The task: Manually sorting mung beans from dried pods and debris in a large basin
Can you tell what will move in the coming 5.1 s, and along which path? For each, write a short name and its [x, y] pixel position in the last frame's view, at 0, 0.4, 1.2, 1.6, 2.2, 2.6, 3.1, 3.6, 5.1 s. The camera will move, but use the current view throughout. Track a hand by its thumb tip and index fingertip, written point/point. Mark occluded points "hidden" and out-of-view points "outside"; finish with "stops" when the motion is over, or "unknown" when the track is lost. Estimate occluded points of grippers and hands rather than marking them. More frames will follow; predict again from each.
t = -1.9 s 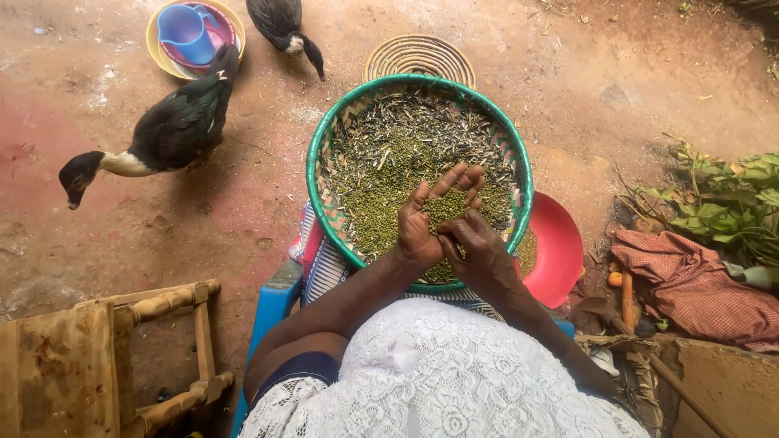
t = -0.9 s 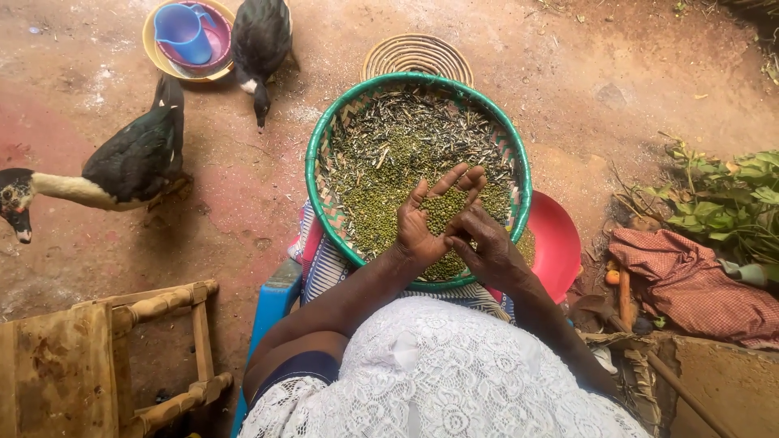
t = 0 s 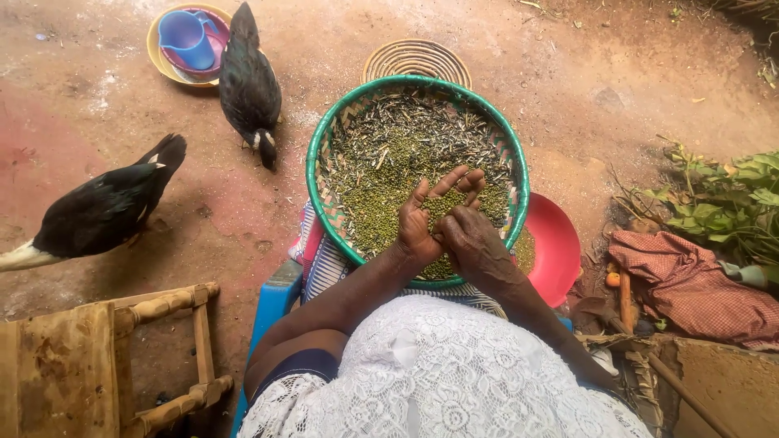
right hand: [438, 238]/[443, 236] [435, 238]/[442, 237] [433, 234]/[435, 230] [444, 229]/[444, 229] [461, 239]/[446, 206] [473, 234]/[455, 207] [486, 202]/[479, 196] [474, 208]/[474, 205] [439, 213]/[439, 207]

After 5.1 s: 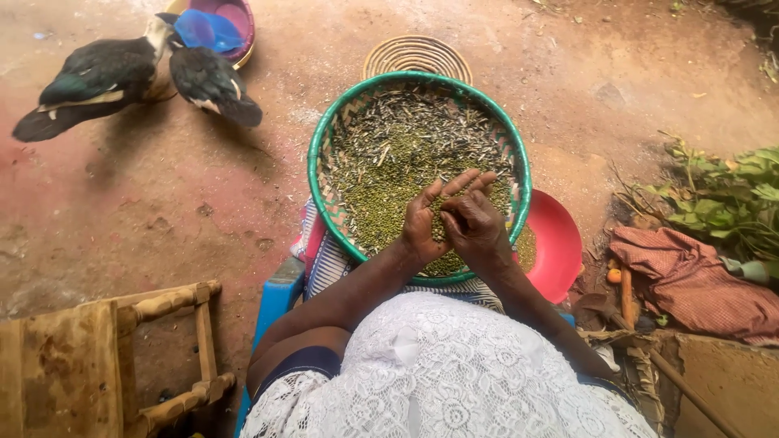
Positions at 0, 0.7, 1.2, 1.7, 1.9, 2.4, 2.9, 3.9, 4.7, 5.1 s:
handful of green mung beans: [442, 213] [441, 212] [441, 209] [442, 209] [448, 208] [482, 225] [487, 216] hidden hidden hidden
left hand: [436, 181]/[474, 169] [432, 181]/[466, 166] [425, 175]/[463, 159] [427, 175]/[463, 158] [427, 178]/[460, 159] [452, 199]/[505, 176] [427, 176]/[429, 160] [444, 190]/[449, 179] [407, 163]/[425, 164] [414, 165]/[430, 165]
right hand: [441, 209]/[440, 203] [462, 207]/[463, 205] [621, 140]/[624, 136] [527, 184]/[510, 172] [496, 209]/[476, 190] [497, 202]/[477, 187] [510, 199]/[488, 180] [634, 203]/[629, 198] [422, 235]/[420, 230] [419, 254]/[427, 246]

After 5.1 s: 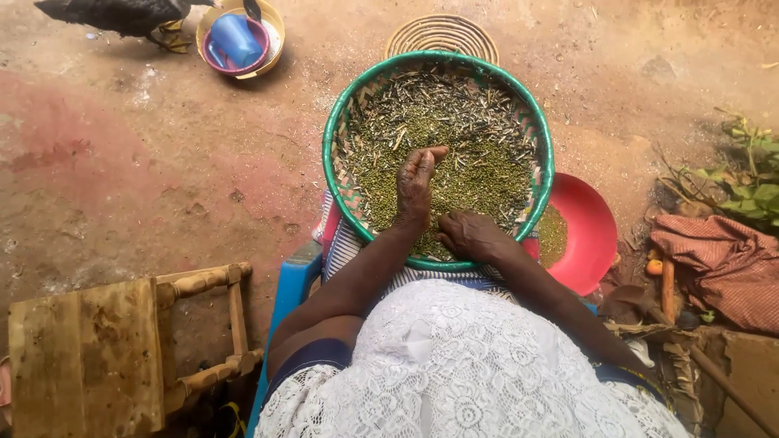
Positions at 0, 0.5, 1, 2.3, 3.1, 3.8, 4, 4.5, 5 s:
handful of green mung beans: hidden [478, 207] [514, 172] [471, 188] [489, 178] [461, 191] [456, 194] [456, 188] [452, 181]
left hand: [429, 149]/[446, 149] [434, 152]/[450, 152] [445, 160]/[473, 149] [440, 172]/[478, 134] [438, 161]/[476, 143] [440, 161]/[480, 146] [446, 163]/[484, 149] [441, 161]/[476, 146] [432, 156]/[467, 138]
right hand: [437, 239]/[446, 232] [475, 184]/[464, 187] [579, 160]/[523, 134] [495, 173]/[474, 159] [556, 182]/[513, 136] [469, 186]/[466, 175] [454, 190]/[452, 186] [457, 209]/[455, 208] [536, 140]/[567, 103]

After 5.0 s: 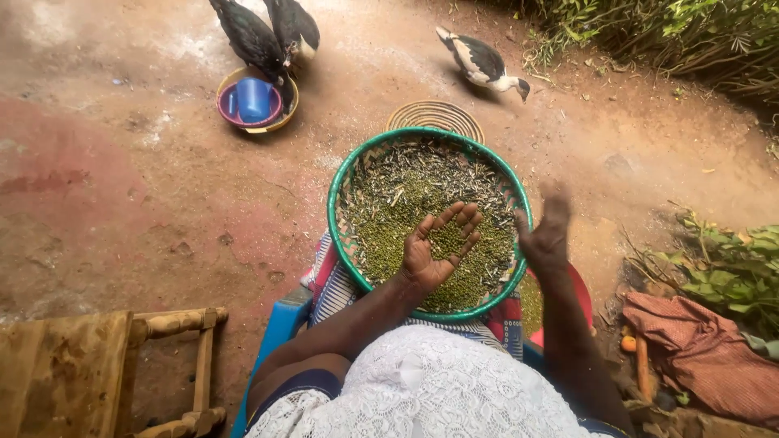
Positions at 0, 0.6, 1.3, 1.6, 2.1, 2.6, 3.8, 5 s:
handful of green mung beans: [446, 240] [449, 243] [450, 244] [449, 245] [455, 251] [450, 257] [450, 245] [453, 246]
left hand: [429, 216]/[461, 203] [432, 218]/[466, 204] [435, 219]/[469, 206] [433, 219]/[468, 206] [437, 225]/[475, 218] [446, 223]/[487, 218] [434, 220]/[469, 208] [438, 220]/[474, 208]
right hand: [520, 210]/[545, 181] [471, 249]/[469, 244] [472, 247]/[470, 244] [483, 244]/[482, 242] [476, 235]/[470, 228] [457, 241]/[449, 233] [470, 250]/[470, 243] [471, 253]/[474, 254]

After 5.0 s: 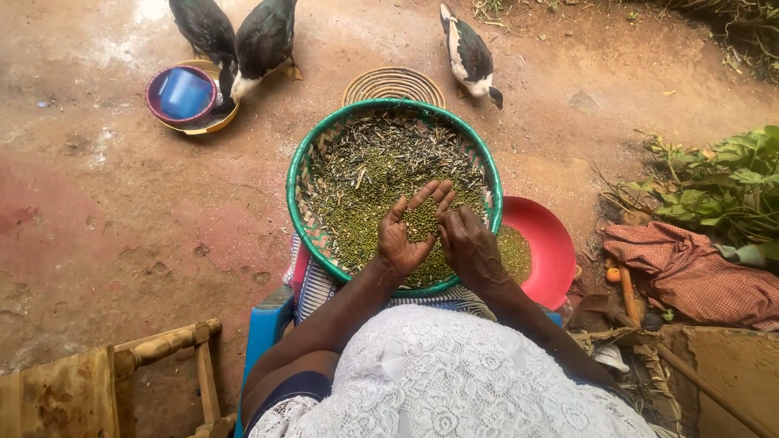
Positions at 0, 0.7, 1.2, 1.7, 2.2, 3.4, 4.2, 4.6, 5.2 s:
handful of green mung beans: [421, 221] [417, 218] [417, 219] [415, 215] [412, 216] [442, 220] [449, 223] [448, 223] [524, 208]
left hand: [401, 198]/[436, 179] [399, 196]/[432, 179] [399, 196]/[432, 180] [398, 196]/[429, 180] [393, 192]/[423, 172] [416, 188]/[419, 171] [440, 222]/[436, 221] [441, 214]/[436, 214] [377, 177]/[379, 176]
right hand: [440, 226]/[444, 226] [457, 213]/[459, 213] [482, 193]/[474, 192] [619, 312]/[646, 261] [560, 177]/[545, 146] [475, 198]/[434, 186] [475, 203]/[438, 195] [473, 201]/[435, 194] [543, 195]/[524, 185]

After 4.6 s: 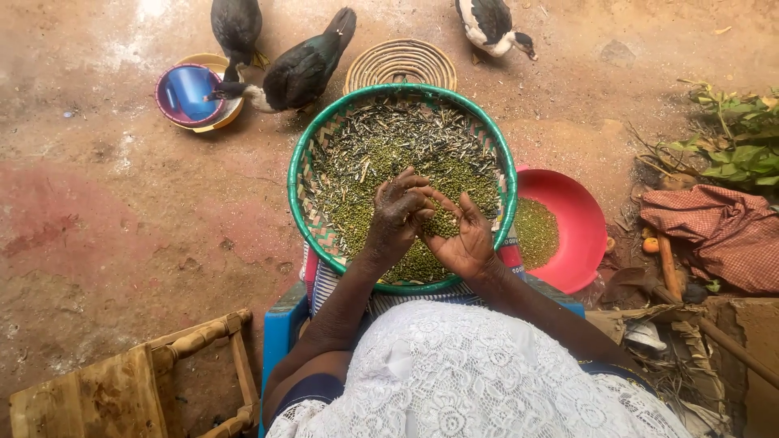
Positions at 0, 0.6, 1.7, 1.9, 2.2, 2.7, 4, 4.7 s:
handful of green mung beans: [443, 220] [530, 195] hidden hidden hidden hidden hidden hidden
handful of green mung beans: hidden hidden hidden hidden hidden hidden [433, 195] [405, 195]
left hand: [434, 212]/[430, 212] [366, 175]/[368, 174] [323, 170]/[325, 159] [342, 170]/[343, 177] [369, 176]/[381, 179] [369, 176]/[378, 177] [393, 183]/[418, 163] [375, 184]/[401, 156]
right hand: [470, 195]/[428, 190] [551, 180]/[529, 171] [503, 202]/[504, 187] [450, 232]/[444, 224] [398, 238]/[395, 233] [424, 262]/[433, 258] [505, 179]/[453, 144] [460, 189]/[437, 175]

